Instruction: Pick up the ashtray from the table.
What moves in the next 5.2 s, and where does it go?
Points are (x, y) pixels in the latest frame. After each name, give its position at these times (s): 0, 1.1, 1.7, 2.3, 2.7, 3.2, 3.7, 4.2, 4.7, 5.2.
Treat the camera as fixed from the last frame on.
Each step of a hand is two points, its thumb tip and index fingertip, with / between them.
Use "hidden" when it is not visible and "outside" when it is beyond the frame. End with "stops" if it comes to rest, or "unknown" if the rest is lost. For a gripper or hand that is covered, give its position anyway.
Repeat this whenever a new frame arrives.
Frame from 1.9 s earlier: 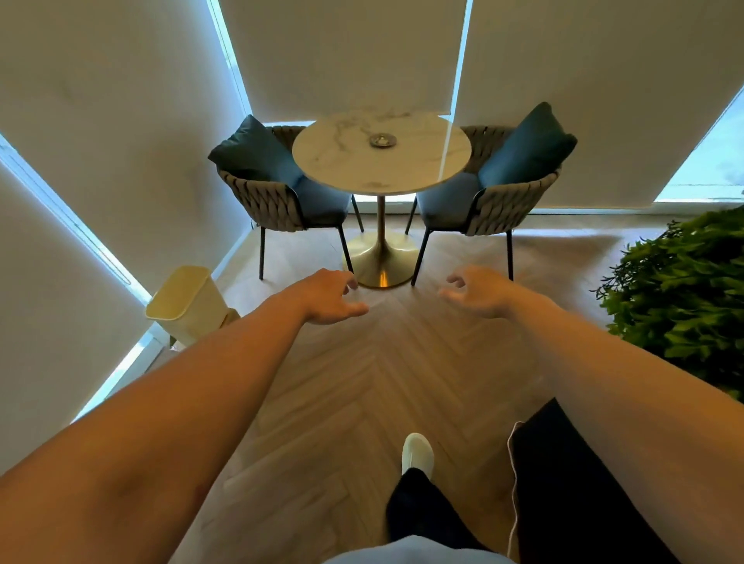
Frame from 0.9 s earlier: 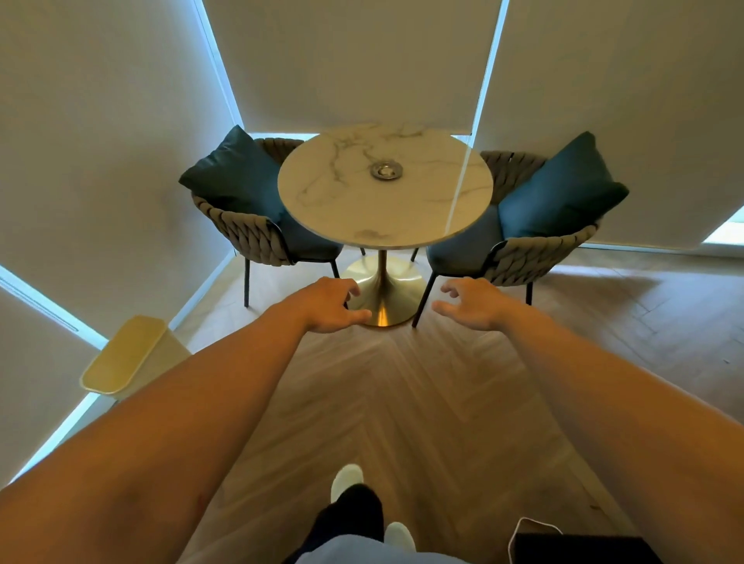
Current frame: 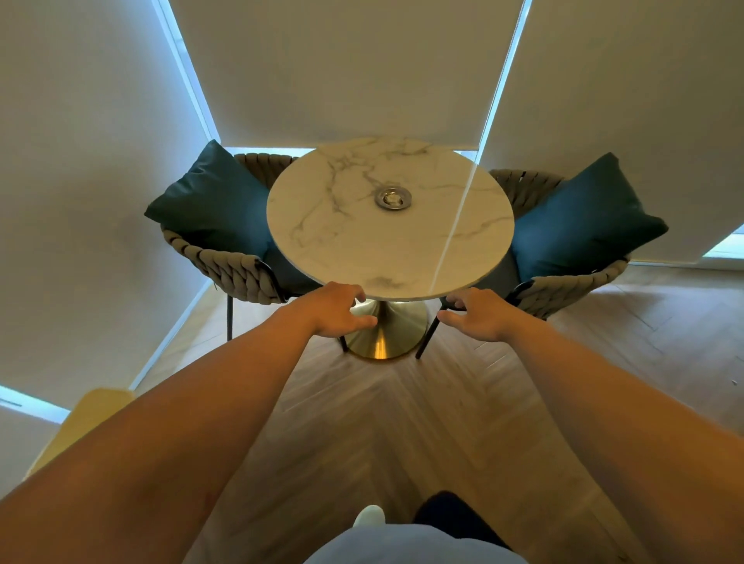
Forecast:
round metal ashtray: (393, 199) (393, 199) (393, 199) (393, 199) (393, 199) (393, 199) (395, 201) (395, 191) (390, 171) (386, 168)
left hand: (377, 319)/(365, 299) (410, 245)/(395, 241) (390, 217)/(380, 217) (379, 212)/(372, 211) (381, 203)/(372, 200) (382, 204)/(370, 187) (394, 205)/(384, 184) (399, 190)/(387, 176) (386, 179)/(381, 147) (380, 177)/(374, 147)
right hand: (437, 312)/(448, 297) (439, 242)/(444, 240) (422, 215)/(429, 216) (412, 205)/(420, 208) (414, 194)/(420, 198) (415, 192)/(416, 198) (414, 201)/(410, 202) (413, 191)/(412, 195) (410, 170)/(406, 175) (407, 168)/(404, 168)

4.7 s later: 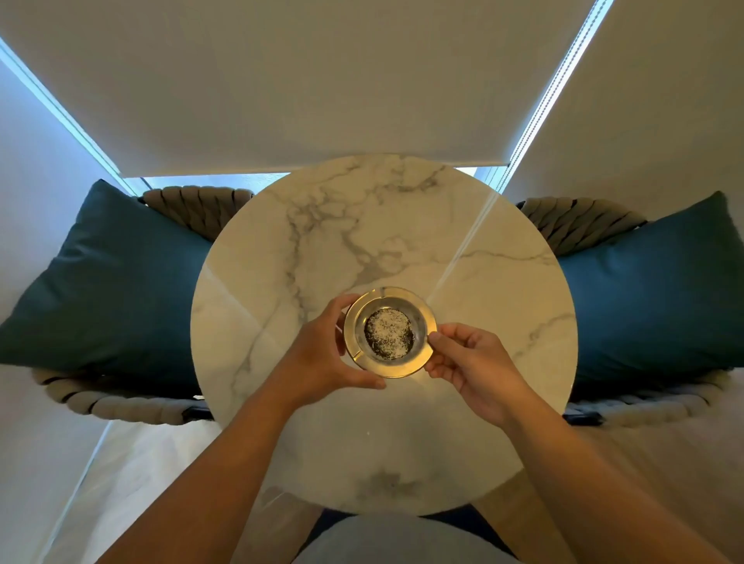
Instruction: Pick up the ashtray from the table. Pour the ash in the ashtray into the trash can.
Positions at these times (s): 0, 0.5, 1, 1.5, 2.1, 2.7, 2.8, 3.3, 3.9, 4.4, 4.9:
round metal ashtray: (391, 333) (385, 375) (452, 443) (467, 538) outside outside outside outside outside outside outside
left hand: (387, 390)/(371, 299) (377, 451)/(359, 333) (477, 542)/(419, 408) outside/(424, 515) outside outside outside outside outside outside outside
right hand: (430, 338)/(420, 339) (430, 384)/(425, 387) (506, 444)/(497, 444) (525, 521)/(522, 529) outside outside outside outside outside outside outside

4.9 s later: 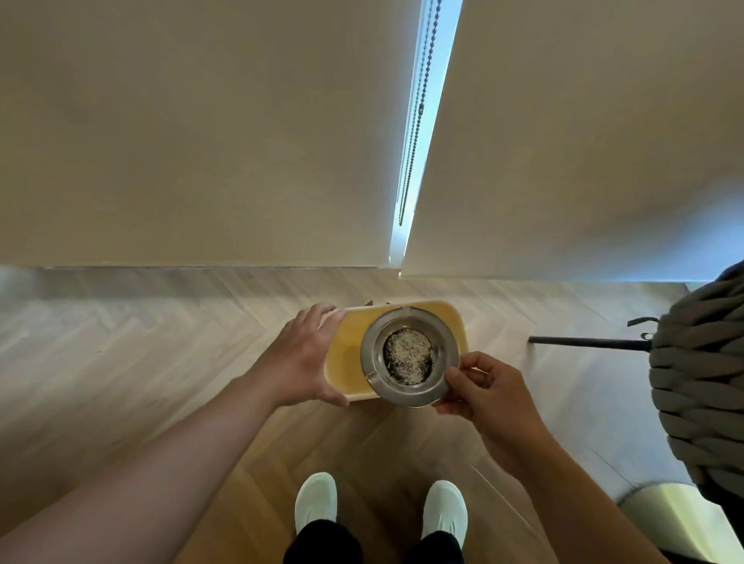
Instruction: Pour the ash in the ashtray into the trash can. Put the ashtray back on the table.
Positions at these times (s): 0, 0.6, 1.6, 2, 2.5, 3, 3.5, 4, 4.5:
round metal ashtray: (409, 357) (393, 339) (396, 338) (399, 345) (398, 347) (396, 343) (394, 350) (382, 369) (321, 420)
left hand: (353, 406)/(347, 306) (361, 400)/(344, 299) (360, 396)/(346, 297) (360, 398)/(345, 299) (359, 398)/(346, 300) (374, 384)/(355, 302) (390, 391)/(369, 308) (368, 444)/(363, 313) outside/(283, 319)
right hand: (448, 372)/(442, 370) (421, 345)/(419, 345) (433, 371)/(427, 350) (429, 368)/(428, 362) (421, 357)/(422, 353) (421, 353)/(423, 355) (425, 361)/(424, 362) (421, 393)/(432, 317) outside/(387, 328)

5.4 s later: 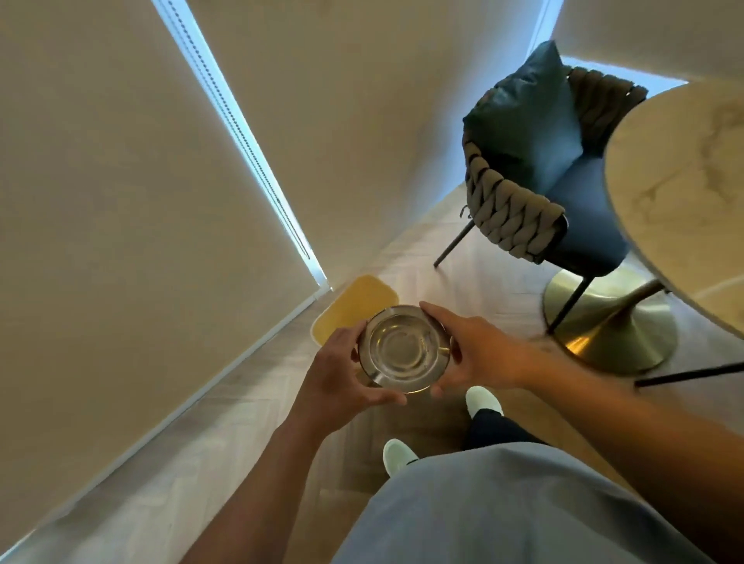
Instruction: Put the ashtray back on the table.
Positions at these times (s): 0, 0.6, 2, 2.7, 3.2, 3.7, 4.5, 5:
round metal ashtray: (403, 349) (581, 374) outside outside outside outside outside outside
left hand: (410, 403)/(379, 319) (591, 429)/(557, 331) outside outside outside outside outside outside
right hand: (423, 391)/(410, 303) (584, 421)/(604, 327) outside outside outside outside outside outside

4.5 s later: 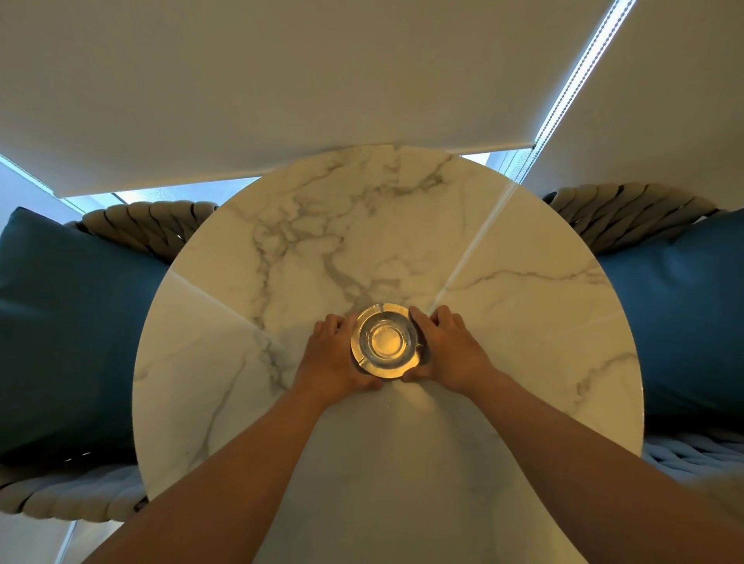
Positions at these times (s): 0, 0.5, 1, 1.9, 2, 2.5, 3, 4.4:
left hand: (385, 386)/(361, 320) (380, 390)/(357, 330) (395, 392)/(360, 328) (401, 385)/(357, 334) (401, 384)/(357, 335) (394, 387)/(361, 325) stops

